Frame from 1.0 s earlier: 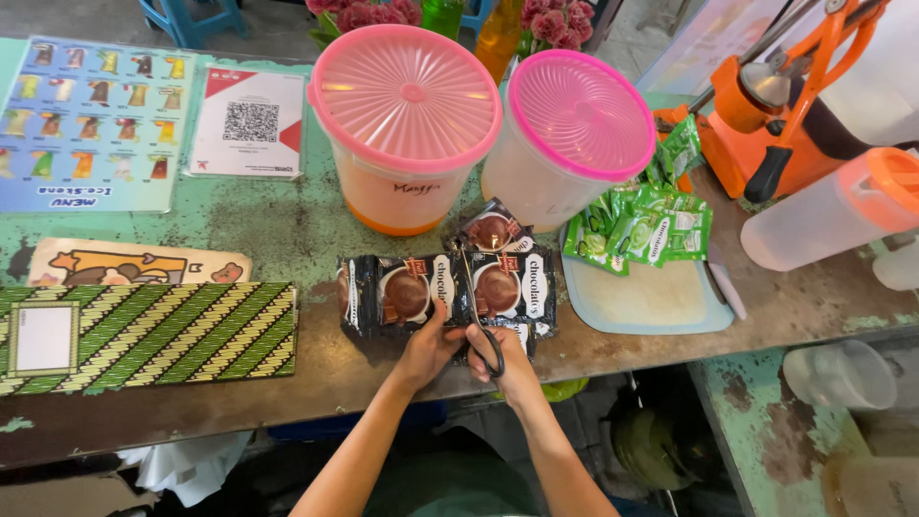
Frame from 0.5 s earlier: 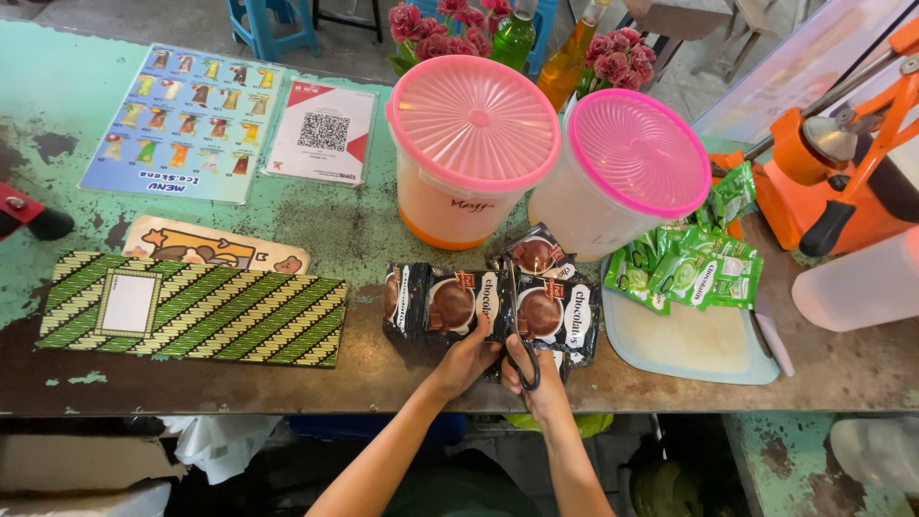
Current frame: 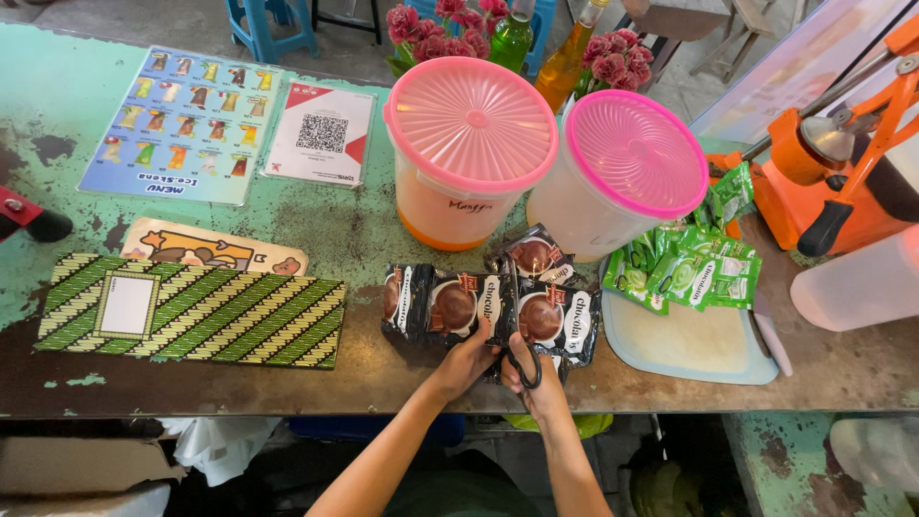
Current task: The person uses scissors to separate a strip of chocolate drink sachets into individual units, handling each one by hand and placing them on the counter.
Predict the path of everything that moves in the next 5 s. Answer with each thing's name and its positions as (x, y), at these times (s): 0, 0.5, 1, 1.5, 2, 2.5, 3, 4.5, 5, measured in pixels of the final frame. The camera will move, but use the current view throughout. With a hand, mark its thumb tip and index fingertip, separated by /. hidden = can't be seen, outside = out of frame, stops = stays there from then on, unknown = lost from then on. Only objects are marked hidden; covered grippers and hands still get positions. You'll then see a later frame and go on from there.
black-handled scissors: (521, 345) (520, 345) (523, 342) (560, 305) (580, 299) (543, 320) (588, 304) (553, 393) (555, 369)
dark Chocolatos sachet: (465, 306) (463, 306) (475, 307) (460, 301) (463, 296) (489, 319) (528, 313) (550, 262) (573, 276)
dark Chocolatos sachet: (406, 299) (407, 300) (409, 291) (392, 291) (393, 286) (418, 299) (455, 309) (458, 295) (475, 301)
left hand: (481, 320)/(502, 326) (480, 319)/(499, 328) (488, 326)/(514, 331) (471, 309)/(507, 307) (474, 309)/(509, 315) (507, 343)/(520, 365) (435, 311)/(469, 296) (468, 296)/(490, 279) (488, 304)/(510, 290)
right hand: (518, 333)/(505, 359) (512, 336)/(508, 359) (517, 334)/(511, 344) (581, 293)/(519, 288) (593, 288)/(538, 289) (520, 325)/(522, 330) (564, 317)/(562, 319) (540, 403)/(534, 404) (538, 378)/(537, 379)

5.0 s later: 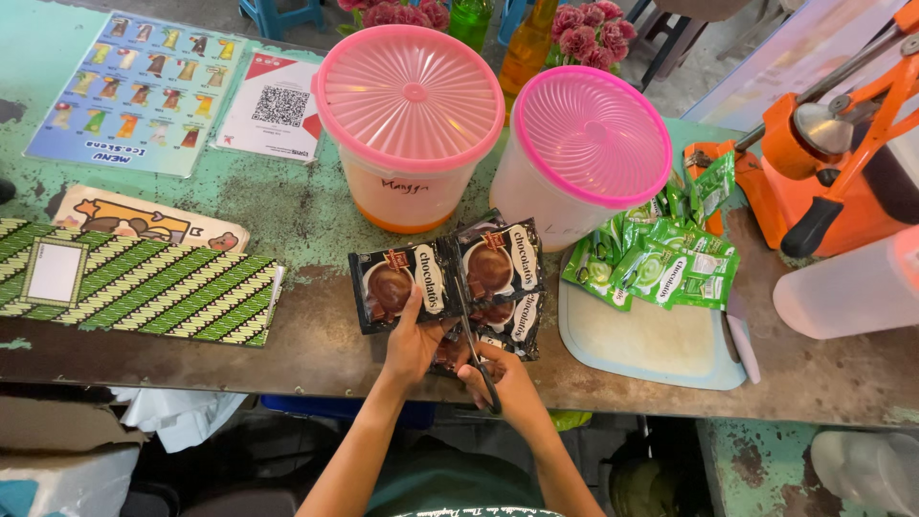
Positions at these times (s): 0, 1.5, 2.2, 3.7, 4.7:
black-handled scissors: (478, 362) (480, 350) (481, 339) (488, 329) (502, 303)
dark Chocolatos sachet: (498, 264) (513, 282) (515, 285) (477, 278) (477, 278)
dark Chocolatos sachet: (401, 286) (409, 302) (415, 310) (390, 290) (434, 279)
left hand: (414, 289)/(441, 275) (428, 311)/(460, 306) (437, 328)/(463, 326) (402, 301)/(413, 296) (470, 332)/(431, 271)
right hand: (456, 370)/(460, 370) (462, 360)/(463, 364) (463, 342)/(472, 362) (504, 319)/(471, 343) (485, 307)/(501, 288)

